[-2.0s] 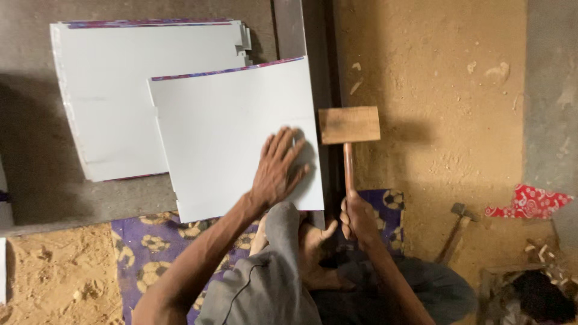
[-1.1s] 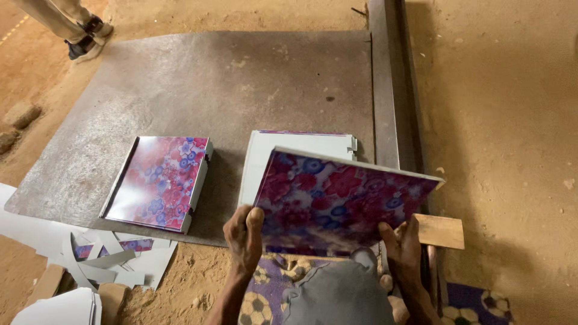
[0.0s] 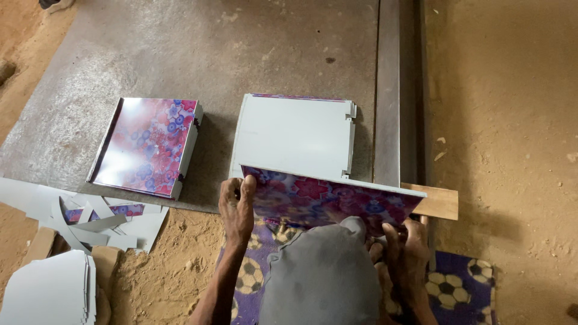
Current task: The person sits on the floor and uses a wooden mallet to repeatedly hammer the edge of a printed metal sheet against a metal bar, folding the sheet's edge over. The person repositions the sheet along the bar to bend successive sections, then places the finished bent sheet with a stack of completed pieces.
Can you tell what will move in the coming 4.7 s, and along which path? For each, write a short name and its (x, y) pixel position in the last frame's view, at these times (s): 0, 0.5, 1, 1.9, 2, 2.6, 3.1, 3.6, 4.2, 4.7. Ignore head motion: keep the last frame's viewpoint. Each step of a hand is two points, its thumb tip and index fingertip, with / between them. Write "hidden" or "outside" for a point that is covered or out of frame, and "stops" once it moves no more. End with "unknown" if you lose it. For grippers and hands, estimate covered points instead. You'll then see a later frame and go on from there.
floral printed metal sheets with white backs: (327, 199) (327, 200) (320, 200) (319, 183) (321, 180) (323, 174) (309, 165) (140, 124) (144, 146) (168, 148)
left hand: (247, 180)/(243, 193) (240, 183)/(245, 194) (237, 208)/(237, 202) (269, 193)/(257, 188) (272, 188)/(259, 183) (280, 201)/(261, 189) (266, 191)/(268, 197) (131, 186)/(137, 191) (190, 160)/(180, 153) (242, 182)/(228, 169)
right hand: (386, 225)/(401, 218) (382, 226)/(397, 226) (373, 240)/(382, 236) (356, 214)/(374, 201) (358, 209)/(375, 196) (351, 204)/(375, 191) (366, 205)/(381, 193) (376, 215)/(388, 202) (375, 225)/(386, 213) (350, 211)/(362, 202)

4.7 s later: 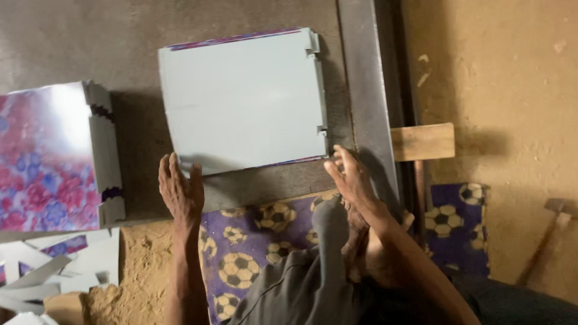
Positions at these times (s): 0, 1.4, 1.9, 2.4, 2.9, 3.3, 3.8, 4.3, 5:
floral printed metal sheets with white backs: (242, 101) (242, 111) (325, 136) (329, 149) (324, 127) (324, 125) (327, 132) stops
left hand: (194, 166)/(170, 154) (176, 181)/(173, 178) (252, 205)/(250, 199) (241, 217)/(239, 208) (248, 194)/(237, 186) (251, 195)/(238, 187) (260, 209)/(244, 197) (251, 203)/(246, 196) (264, 207)/(251, 195)
right hand: (329, 163)/(338, 147) (323, 144)/(323, 145) (403, 188)/(402, 181) (418, 204)/(420, 192) (400, 192)/(405, 181) (401, 202)/(409, 177) (404, 224)/(407, 192) (408, 219)/(411, 192) (405, 208)/(404, 202)

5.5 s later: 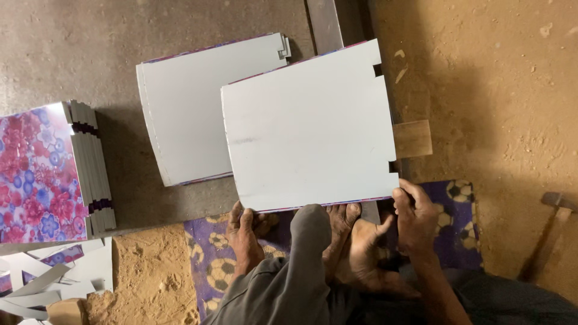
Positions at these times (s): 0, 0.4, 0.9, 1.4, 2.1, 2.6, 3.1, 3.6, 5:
wooden mallet: (409, 140) (409, 140) (409, 140) (409, 140) (404, 143) (407, 167) (414, 172) (497, 253) (514, 180)
floral printed metal sheets with white backs: (312, 134) (302, 133) (286, 133) (292, 122) (288, 126) (288, 124) (282, 124) stops
left hand: (253, 209)/(243, 200) (248, 209)/(240, 200) (232, 209)/(224, 203) (345, 173)/(371, 142) (343, 173)/(365, 143) (344, 173)/(364, 144) (347, 170)/(363, 143) stops
right hand: (396, 190)/(398, 182) (389, 192)/(389, 181) (376, 187)/(375, 178) (376, 187)/(375, 180) (391, 195)/(399, 185) (417, 235)/(408, 248) (424, 243)/(412, 255) (443, 273)/(440, 266) (471, 260)/(453, 259)

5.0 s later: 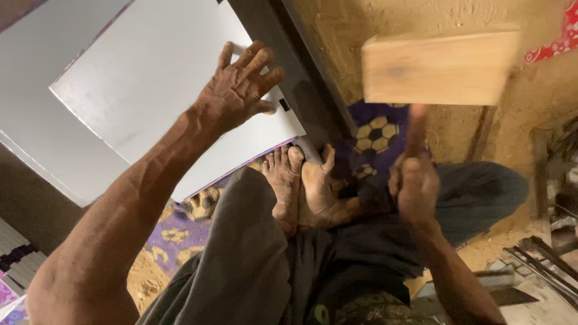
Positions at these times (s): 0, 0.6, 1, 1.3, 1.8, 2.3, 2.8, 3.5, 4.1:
wooden mallet: (438, 69) (519, 73) (430, 70) (376, 73) (343, 82) (342, 80) (316, 15) outside outside
floral printed metal sheets with white backs: (172, 87) (173, 88) (173, 88) (176, 85) (179, 88) (196, 108) (203, 117) stops
left hand: (276, 111)/(282, 72) (273, 112)/(278, 73) (274, 113)/(278, 75) (274, 110)/(277, 73) (283, 113)/(290, 75) (294, 134)/(303, 99) (240, 31)/outside outside outside
right hand: (414, 166)/(400, 168) (457, 169)/(422, 171) (405, 155)/(388, 167) (384, 156)/(374, 163) (367, 154)/(371, 157) (365, 161)/(368, 160) (356, 106)/(354, 121) (331, 67)/(326, 95) (375, 75)/(356, 80)

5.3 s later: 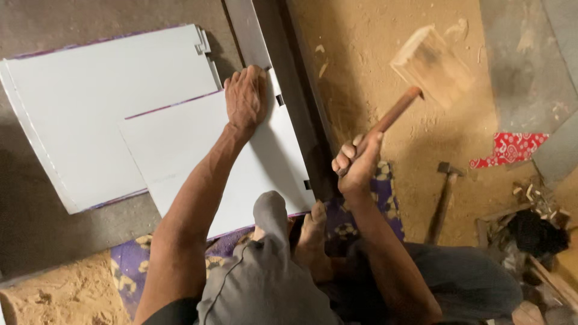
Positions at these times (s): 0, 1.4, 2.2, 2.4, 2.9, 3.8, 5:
wooden mallet: (433, 67) (458, 220) (385, 166) (502, 165) (368, 135) (334, 118) (330, 142)
floral printed metal sheets with white backs: (219, 158) (223, 162) (222, 161) (223, 161) (223, 160) (221, 155) (220, 133)
left hand: (261, 73)/(259, 79) (276, 68)/(262, 87) (276, 71)/(259, 89) (277, 68)/(261, 85) (277, 68)/(257, 90) (268, 62)/(258, 74) (287, 173)/(298, 141)
right hand: (372, 135)/(353, 146) (385, 235)/(378, 223) (381, 226)/(363, 231) (402, 222)/(378, 222) (375, 208)/(359, 211) (345, 187)/(339, 205) (310, 179)/(311, 180)

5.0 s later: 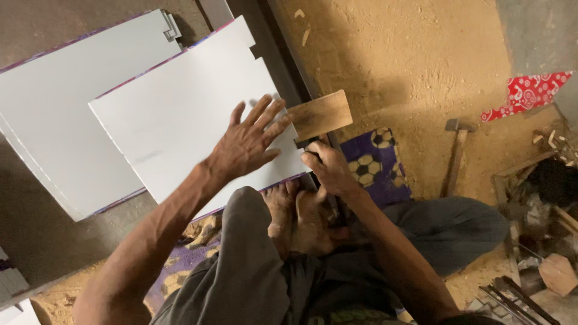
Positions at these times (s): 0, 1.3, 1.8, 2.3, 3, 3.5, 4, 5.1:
wooden mallet: (320, 115) (356, 148) (329, 172) (361, 155) (340, 148) (479, 164) (408, 141) (330, 137)
left hand: (279, 154)/(285, 118) (285, 141)/(291, 110) (285, 141)/(290, 113) (285, 141)/(290, 112) (285, 142)/(288, 110) (287, 152)/(287, 111) stops
right hand: (304, 156)/(307, 158) (366, 219)/(367, 222) (372, 229)/(379, 231) (372, 226)/(379, 219) (371, 218)/(373, 218) (423, 235)/(403, 226) (390, 217)/(384, 220) (357, 200)/(352, 208)

